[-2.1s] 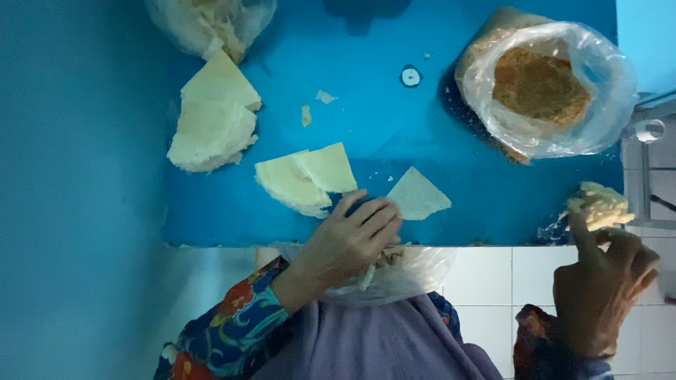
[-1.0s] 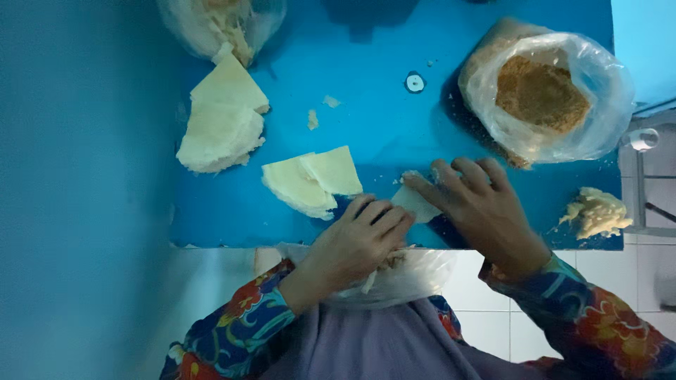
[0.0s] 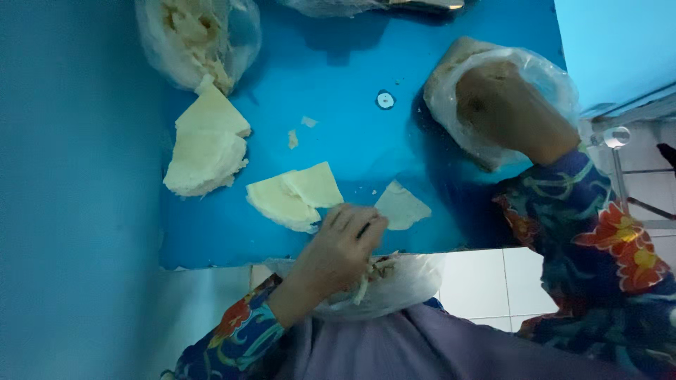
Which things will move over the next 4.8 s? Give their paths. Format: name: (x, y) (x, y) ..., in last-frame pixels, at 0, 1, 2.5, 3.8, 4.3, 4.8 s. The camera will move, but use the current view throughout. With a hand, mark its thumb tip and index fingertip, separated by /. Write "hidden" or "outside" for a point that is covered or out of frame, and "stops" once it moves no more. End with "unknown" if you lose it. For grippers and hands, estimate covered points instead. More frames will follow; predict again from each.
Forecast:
thin triangular pastry wrapper: (400, 207) (393, 205) (397, 193) (397, 190) (392, 189) (394, 181)
left hand: (376, 238)/(381, 221) (374, 222)/(369, 215) (388, 226)/(392, 209) (376, 210)/(380, 201) (396, 201)/(380, 162) (312, 168)/(300, 166)
right hand: (463, 109)/(464, 102) (400, 227)/(393, 204) (416, 222)/(405, 182) (408, 202)/(399, 167) (420, 210)/(399, 166) (430, 195)/(399, 154)

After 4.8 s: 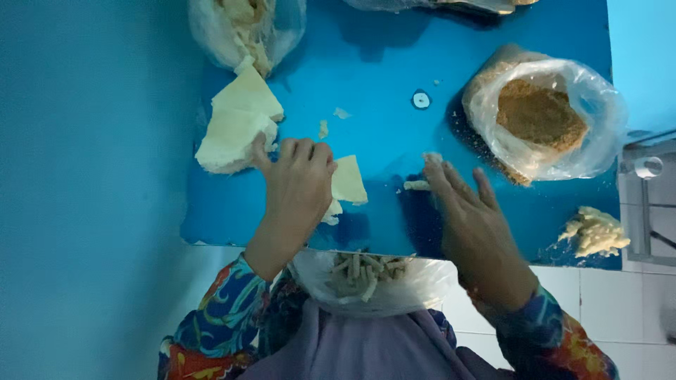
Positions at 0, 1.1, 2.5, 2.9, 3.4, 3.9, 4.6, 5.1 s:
thin triangular pastry wrapper: (418, 186) (434, 210) hidden hidden hidden hidden hidden hidden
thin triangular pastry wrapper: hidden hidden hidden hidden hidden (434, 199) (430, 213) (425, 218)
small stack of pastry wrappers: (346, 179) hidden (383, 198) (335, 190) (398, 201) (386, 204) (317, 190) (317, 190)
left hand: (336, 162)/(324, 159) (363, 208)/(362, 197) (384, 218)/(381, 202) (318, 192)/(327, 184) (384, 206)/(391, 199) (371, 199)/(368, 190) (397, 251)/(405, 239) (407, 258)/(406, 235)
right hand: (454, 204)/(429, 159) (462, 221)/(481, 164) (412, 222)/(427, 182) (423, 230)/(401, 210) (407, 226)/(426, 202) (451, 197)/(469, 187) (472, 218)/(450, 201) (465, 207)/(433, 201)

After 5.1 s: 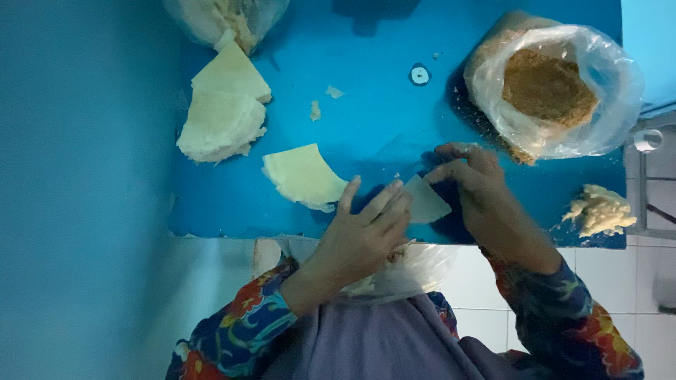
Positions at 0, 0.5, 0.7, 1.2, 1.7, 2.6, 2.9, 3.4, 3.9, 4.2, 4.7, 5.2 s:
thin triangular pastry wrapper: (425, 202) (418, 203) (418, 203) (418, 203) (418, 203) (418, 203) (418, 203) (417, 202) (423, 202) (416, 199) (417, 188) (417, 187)
left hand: (406, 241)/(404, 218) (400, 247)/(407, 223) (402, 249)/(407, 223) (403, 247)/(409, 220) (399, 246)/(411, 219) (391, 225)/(381, 209) (392, 216)/(386, 212) (396, 214)/(390, 211) (400, 231)/(406, 211) (399, 237)/(413, 215) (404, 221)/(405, 204) (400, 217)/(407, 200)
right hand: (465, 187)/(432, 181) (438, 207)/(411, 182) (450, 183)/(426, 161) (451, 185)/(437, 163) (524, 174)/(502, 161) (536, 93)/(559, 69) (414, 210)/(417, 197) (444, 218)/(432, 186) (447, 216)/(450, 179) (440, 214)/(442, 181) (422, 207)/(419, 164) (431, 212)/(426, 189)

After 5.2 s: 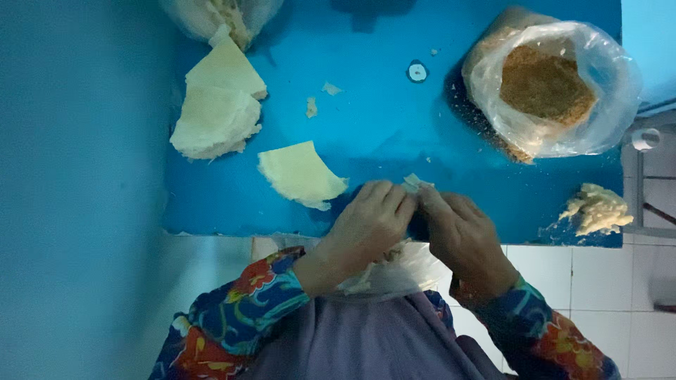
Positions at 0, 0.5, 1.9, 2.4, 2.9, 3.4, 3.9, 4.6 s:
thin triangular pastry wrapper: hidden hidden hidden hidden hidden hidden (427, 193) (501, 181)
small stack of pastry wrappers: (304, 172) (304, 172) (422, 195) (418, 185) (416, 183) (418, 184) (399, 192) (333, 173)
left hand: (397, 215)/(404, 198) (397, 209)/(401, 195) (406, 198)/(399, 157) (416, 211)/(403, 173) (410, 202)/(412, 193) (409, 204)/(411, 198) (386, 188)/(391, 187) (322, 178)/(320, 166)
right hand: (429, 209)/(424, 186) (422, 202)/(424, 166) (432, 206)/(463, 148) (429, 206)/(463, 151) (420, 212)/(454, 155) (428, 202)/(460, 148) (435, 196)/(467, 148) (507, 182)/(525, 161)

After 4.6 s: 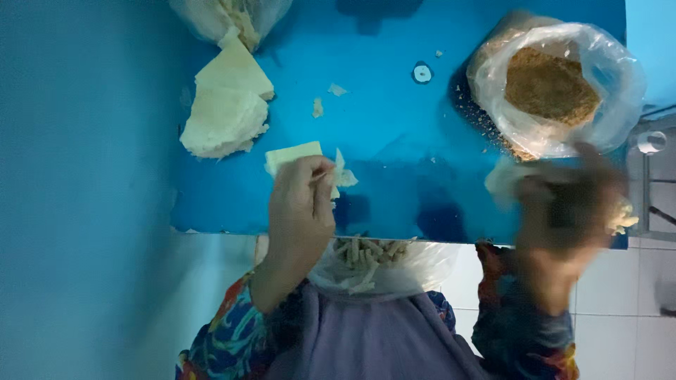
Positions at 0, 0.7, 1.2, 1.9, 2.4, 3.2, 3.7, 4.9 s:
thin triangular pastry wrapper: (505, 182) (422, 195) (422, 195) (422, 195) (422, 195) (422, 195) (411, 193) (425, 192)
small stack of pastry wrappers: (338, 173) (320, 160) stops
left hand: (327, 177)/(326, 166) (391, 231)/(404, 215) (396, 230)/(404, 213) (399, 230)/(408, 207) (395, 230)/(406, 208) (393, 212)/(383, 195) (393, 209)/(388, 203) (398, 242)/(417, 205)
right hand: (511, 182)/(529, 161) (597, 269)/(577, 230) (607, 283)/(589, 249) (439, 197)/(422, 167) (576, 119)/(566, 86) (546, 109)/(577, 51) (410, 211)/(410, 190) (453, 205)/(453, 161)

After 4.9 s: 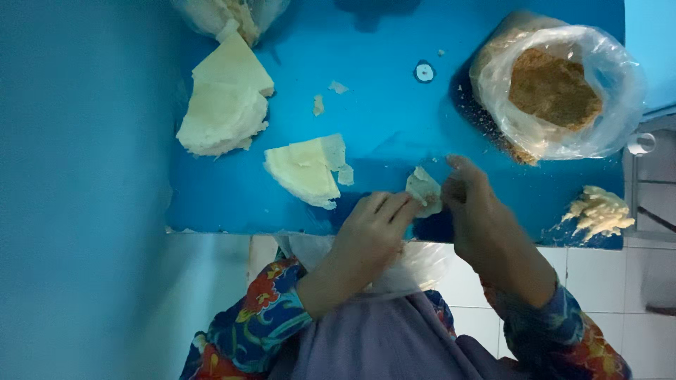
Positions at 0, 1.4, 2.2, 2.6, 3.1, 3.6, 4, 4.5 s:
thin triangular pastry wrapper: (424, 192) (418, 187) (415, 161) hidden hidden hidden hidden hidden
small stack of pastry wrappers: (320, 157) (320, 157) (328, 160) (331, 161) (322, 140) (368, 147) (396, 168) (395, 168)
left hand: (396, 242)/(415, 205) (403, 183)/(401, 177) (392, 175)/(380, 133) (326, 148)/(324, 145) (317, 127)/(308, 95) (373, 168)/(362, 144) (391, 179)/(394, 178) (400, 193)/(393, 184)
right hand: (452, 205)/(453, 161) (429, 183)/(430, 141) (438, 176)/(431, 129) (445, 218)/(426, 165) (349, 172)/(352, 113) (372, 174)/(412, 116) (413, 184)/(456, 136) (418, 185)/(460, 142)

